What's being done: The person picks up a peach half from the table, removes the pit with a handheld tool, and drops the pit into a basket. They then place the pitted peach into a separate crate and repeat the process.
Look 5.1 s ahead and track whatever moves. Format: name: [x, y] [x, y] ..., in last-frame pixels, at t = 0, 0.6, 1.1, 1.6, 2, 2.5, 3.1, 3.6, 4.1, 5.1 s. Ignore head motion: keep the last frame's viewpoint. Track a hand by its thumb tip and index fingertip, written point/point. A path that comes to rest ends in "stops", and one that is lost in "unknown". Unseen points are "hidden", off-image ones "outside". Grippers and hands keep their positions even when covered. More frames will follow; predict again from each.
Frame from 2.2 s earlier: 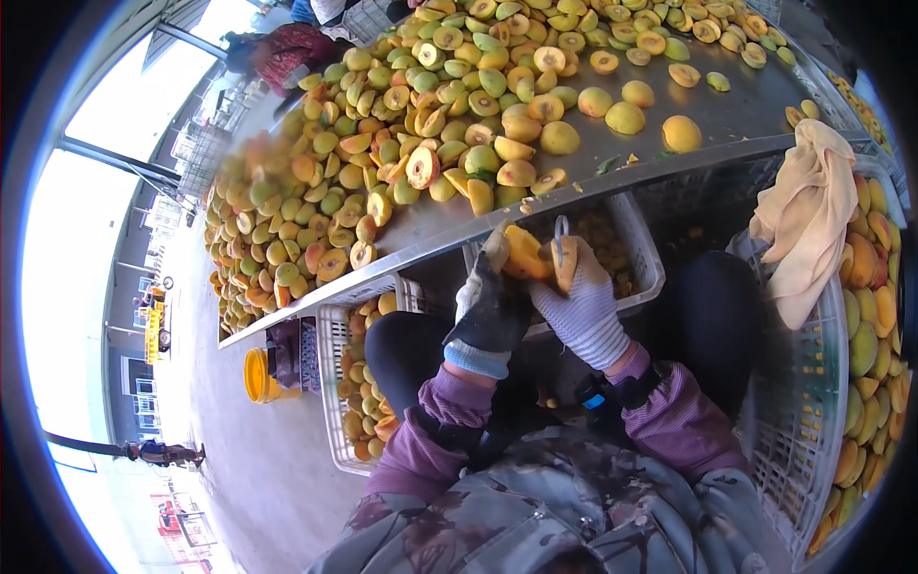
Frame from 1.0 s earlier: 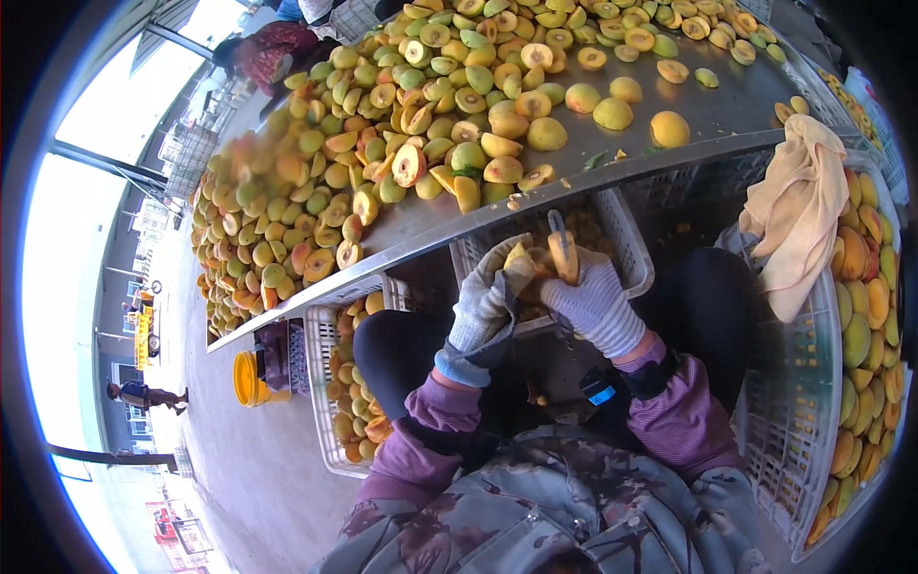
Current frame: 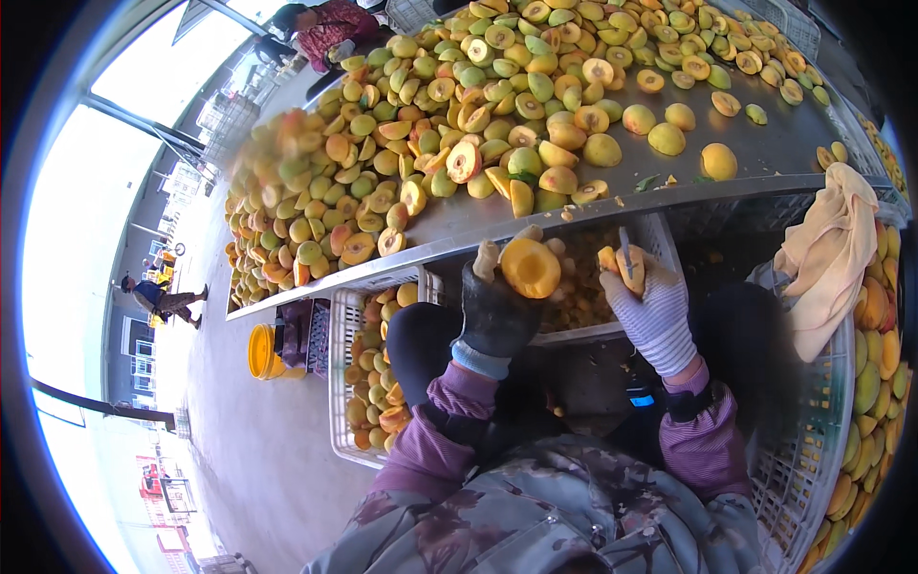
pitting tool with wooden handle: [630, 265] [597, 268] [595, 288] [579, 273] [589, 262] [593, 264] [580, 272] [569, 279] [586, 283] [585, 284]
yellow peach half: hidden hidden hidden [471, 196] [562, 224] [573, 233] [570, 233] [574, 241] [537, 215] hidden
greenish peach half: hidden hidden hidden hidden [443, 194] [443, 194] [443, 194] [443, 194] [443, 194] [409, 188]
left hand: [488, 241]/[532, 229] [347, 337]/[351, 324] [396, 205]/[389, 174] [479, 204]/[460, 176] [545, 211]/[553, 194] [536, 201]/[571, 199] [547, 205]/[577, 208] [544, 198]/[593, 221] [544, 205]/[532, 182] [450, 201]/[438, 184]
right hand: [609, 268]/[615, 253] [586, 278]/[603, 262] [584, 298]/[602, 284] [569, 287]/[583, 266] [583, 272]/[597, 255] [591, 276]/[605, 255] [572, 286]/[587, 258] [554, 304]/[558, 310] [579, 296]/[583, 305] [571, 300]/[575, 305]

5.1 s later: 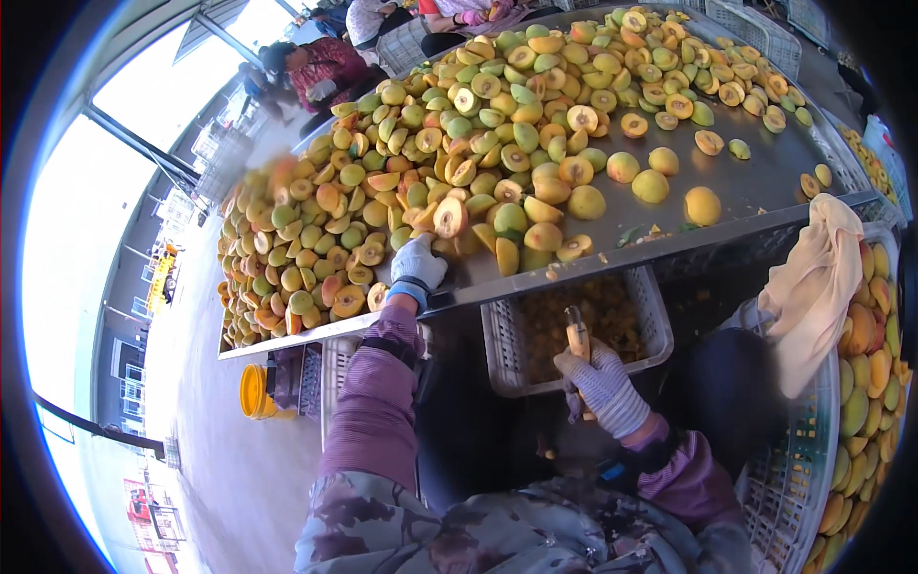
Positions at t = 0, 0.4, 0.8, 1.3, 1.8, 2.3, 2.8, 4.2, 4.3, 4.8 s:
pitting tool with wooden handle: [577, 339] [575, 331] [583, 320] [572, 323] [576, 327] [566, 349] [565, 343] [562, 354] [558, 356] [564, 352]
greenish peach half: [406, 240] [517, 259] [520, 277] [541, 294] [555, 307] [551, 322] [561, 304] [570, 321] [569, 320] [587, 314]
left hand: [446, 252]/[435, 234] [527, 268]/[527, 236] [533, 274]/[541, 253] [511, 249]/[562, 265] [521, 255]/[575, 279] [560, 277]/[566, 293] [552, 267]/[577, 301] [567, 305]/[575, 317] [545, 290]/[574, 308] [578, 297]/[597, 303]
right hand: [562, 355]/[567, 359] [560, 349]/[575, 324] [575, 334]/[586, 310] [567, 337]/[581, 315] [576, 344]/[588, 319] [566, 363]/[575, 336] [558, 361]/[561, 335] [545, 381]/[543, 382] [540, 378]/[539, 364] [563, 370]/[572, 351]

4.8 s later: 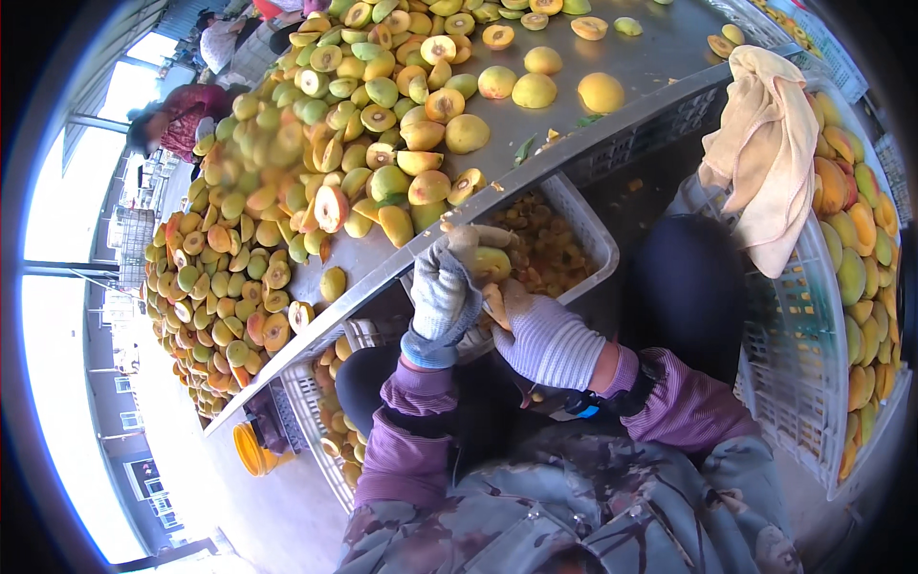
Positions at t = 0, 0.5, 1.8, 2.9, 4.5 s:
pitting tool with wooden handle: [495, 304] [487, 315] [498, 326] [494, 300] [515, 237]
greenish peach half: [489, 264] [480, 273] [489, 277] [417, 309] hidden
yellow blushed peach half: [396, 225] [396, 225] [396, 225] [396, 225] [461, 215]
left hand: [469, 250]/[505, 241] [443, 257]/[496, 258] [434, 221]/[506, 245] [411, 308]/[380, 280] [415, 221]/[435, 186]
right hand: [501, 324]/[504, 300] [482, 337]/[483, 307] [491, 362]/[495, 364] [463, 339]/[461, 312] [490, 258]/[502, 249]

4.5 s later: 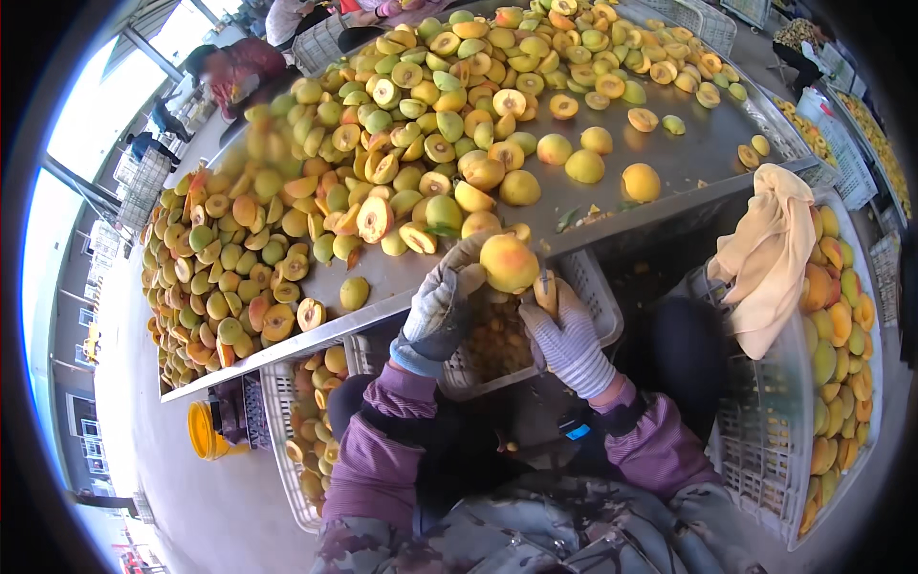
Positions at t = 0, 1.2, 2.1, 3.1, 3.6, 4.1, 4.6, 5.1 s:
pitting tool with wooden handle: [546, 293] [527, 301] [507, 332] [536, 314] [525, 318] [526, 295] [565, 298] [548, 312]
yellow blushed peach half: [508, 263] [510, 277] [502, 288] [479, 294] [502, 317] [501, 305] hidden hidden
left hand: [475, 258]/[490, 231] [493, 266]/[485, 241] [446, 242]/[505, 250] [438, 279]/[477, 242] [505, 315]/[522, 285] [486, 314]/[496, 273] [282, 407]/[273, 386] [409, 245]/[408, 211]
right hand: [522, 306]/[533, 301] [525, 315]/[538, 293] [506, 362]/[514, 370] [512, 340]/[514, 324] [510, 329]/[514, 303] [507, 312]/[519, 279] [541, 311]/[548, 304] [534, 326]/[538, 309]

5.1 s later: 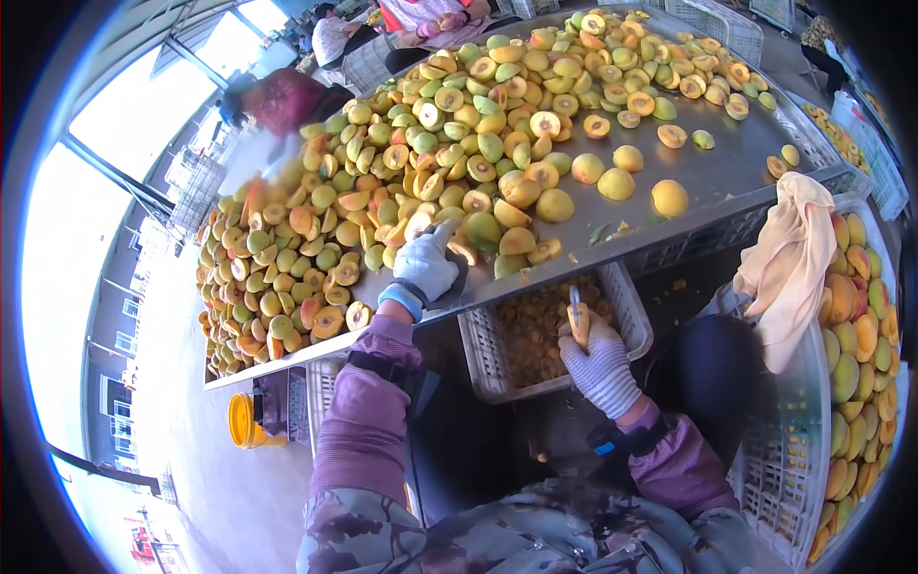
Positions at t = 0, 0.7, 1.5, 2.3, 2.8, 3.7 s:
pitting tool with wooden handle: [578, 320] [600, 289] [578, 306] [556, 319] [559, 325] [550, 332]
orange peach half: [459, 251] [547, 289] [514, 285] [535, 293] [533, 299] [533, 306]
left hand: [454, 255]/[454, 223] [536, 286]/[548, 260] [520, 285]/[493, 251] [519, 281]/[541, 251] [517, 288]/[547, 264] [524, 271]/[551, 280]
right hand: [564, 333]/[569, 318] [574, 298]/[587, 275] [566, 314]/[579, 303] [545, 333]/[561, 319] [544, 349]/[547, 342] [546, 346]/[557, 330]

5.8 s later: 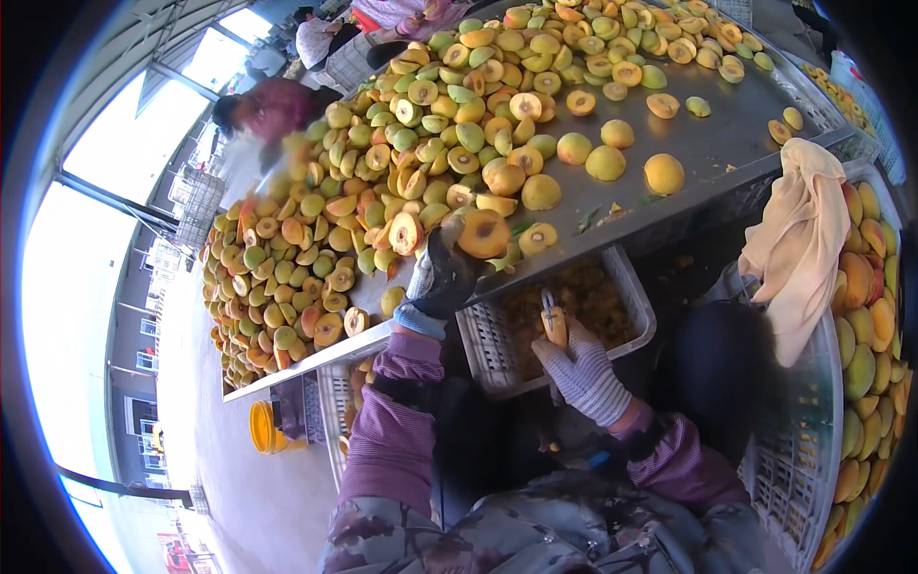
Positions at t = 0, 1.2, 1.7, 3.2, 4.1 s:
orange blushed peach half: [482, 232] [531, 289] [531, 298] hidden hidden
left hand: [505, 241]/[492, 211] [522, 274]/[541, 277] [517, 278]/[541, 280] [341, 380]/[334, 370] [537, 232]/[525, 212]
right hand: [550, 337]/[556, 327] [532, 345]/[540, 329] [523, 351]/[517, 333] [545, 350]/[547, 364] [553, 347]/[565, 348]

